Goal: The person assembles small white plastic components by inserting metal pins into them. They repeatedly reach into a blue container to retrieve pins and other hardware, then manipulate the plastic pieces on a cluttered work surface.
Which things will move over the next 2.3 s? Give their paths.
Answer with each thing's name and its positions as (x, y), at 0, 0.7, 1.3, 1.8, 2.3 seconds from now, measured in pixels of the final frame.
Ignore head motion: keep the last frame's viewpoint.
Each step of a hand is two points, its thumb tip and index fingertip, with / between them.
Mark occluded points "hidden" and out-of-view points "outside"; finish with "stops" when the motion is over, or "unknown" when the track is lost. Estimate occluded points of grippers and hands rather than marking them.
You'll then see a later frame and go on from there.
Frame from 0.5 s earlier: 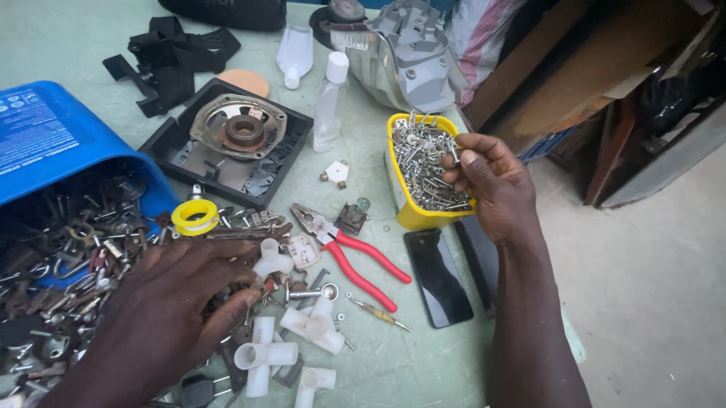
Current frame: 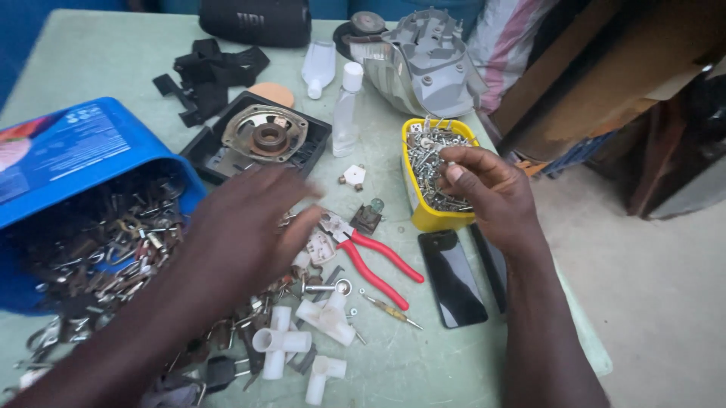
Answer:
small white plastic plug insert with metal terminals: (354, 176) (361, 181) (356, 180) (365, 187) (340, 224)
small metal screw: (446, 164) (422, 176) (420, 175) (409, 183) hidden
left hand: (315, 215)/(315, 199) (350, 185)/(360, 179) (357, 179)/(347, 166) (364, 184)/(360, 171) (343, 208)/(354, 203)
right hand: (452, 172)/(444, 154) (433, 175)/(425, 164) (429, 179)/(422, 165) (416, 181)/(411, 171) (364, 216)/(358, 210)

